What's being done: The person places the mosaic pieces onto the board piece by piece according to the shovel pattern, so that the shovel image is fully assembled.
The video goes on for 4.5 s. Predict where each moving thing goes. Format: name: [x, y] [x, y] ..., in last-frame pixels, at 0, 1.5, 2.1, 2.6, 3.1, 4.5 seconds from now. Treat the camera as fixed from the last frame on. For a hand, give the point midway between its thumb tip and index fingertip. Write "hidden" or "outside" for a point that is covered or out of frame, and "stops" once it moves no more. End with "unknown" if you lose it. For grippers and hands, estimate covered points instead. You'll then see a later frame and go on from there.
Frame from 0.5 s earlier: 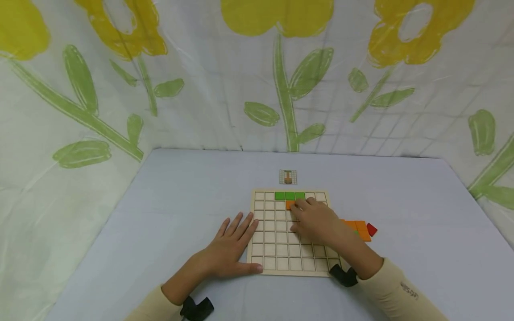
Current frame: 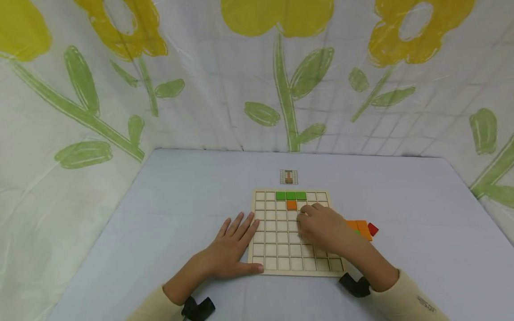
orange square tile: [362, 225] [362, 224] [362, 224] [361, 224] [356, 222] [327, 217]
right hand: [299, 226] [360, 225] [359, 226] [358, 225] [351, 224] [323, 219]

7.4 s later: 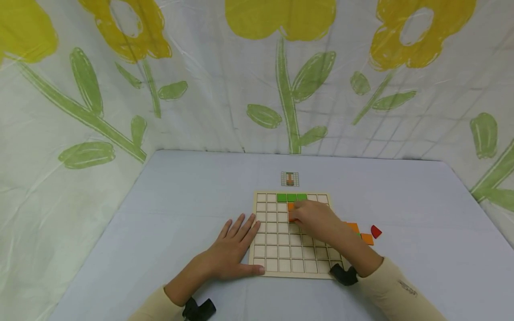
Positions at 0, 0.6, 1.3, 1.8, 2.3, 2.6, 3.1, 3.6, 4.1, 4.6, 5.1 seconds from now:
orange square tile: [349, 253] [349, 253] [349, 252] [349, 259] [347, 255] [346, 252] [338, 247] [326, 243] [321, 234] [310, 232] [304, 231]
right hand: [292, 225] [336, 242] [344, 255] [342, 261] [341, 257] [340, 255] [331, 251] [321, 247] [315, 238] [306, 236] [299, 236]

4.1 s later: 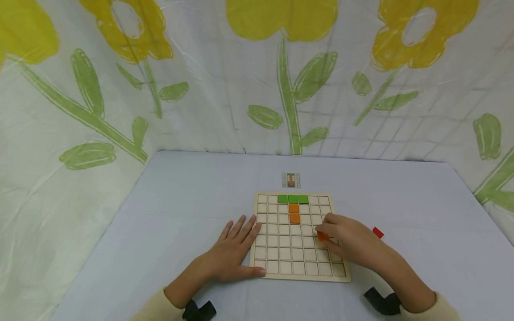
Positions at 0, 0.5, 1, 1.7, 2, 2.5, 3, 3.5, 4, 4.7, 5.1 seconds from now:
orange square tile: [322, 235] [312, 233] [305, 233] [295, 230] stops
right hand: [317, 240] [307, 237] [300, 238] [292, 234] [292, 235] [314, 237] [342, 227] [340, 229] stops

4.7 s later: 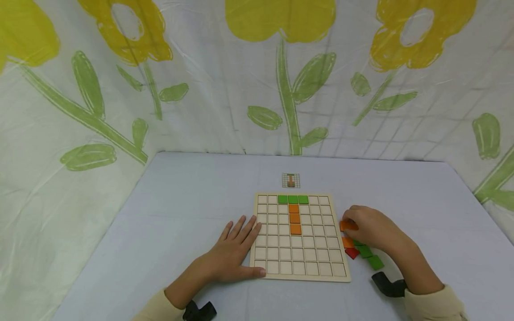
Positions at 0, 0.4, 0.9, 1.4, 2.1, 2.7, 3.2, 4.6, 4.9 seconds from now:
orange square tile: [345, 226] [344, 226] [335, 230] [327, 233] [315, 235] [301, 240] [297, 241] stops
right hand: [341, 230] [339, 230] [331, 233] [322, 237] [311, 240] [299, 243] [295, 245] [308, 245] [335, 233]

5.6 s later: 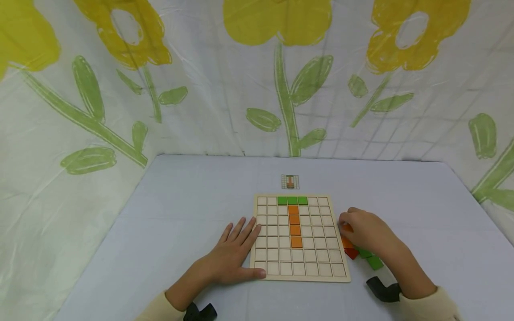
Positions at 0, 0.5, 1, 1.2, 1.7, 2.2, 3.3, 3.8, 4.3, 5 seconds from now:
orange square tile: [347, 227] [346, 229] [342, 228] [338, 229] [325, 231] [313, 233] [290, 241] [285, 242] stops
right hand: [337, 230] [338, 233] [334, 232] [330, 234] [318, 236] [306, 238] [285, 245] [281, 245] [282, 247] [318, 247]

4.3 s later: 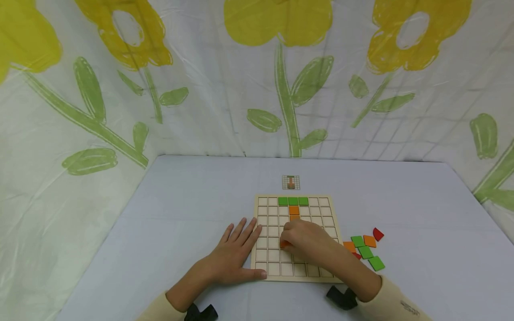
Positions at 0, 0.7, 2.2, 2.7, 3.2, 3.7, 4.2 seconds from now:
orange square tile: [349, 246] hidden [348, 244] [344, 243] [335, 244] [327, 243] [317, 243]
right hand: [283, 248] [319, 248] [342, 248] [337, 247] [330, 248] [320, 247] [311, 247]

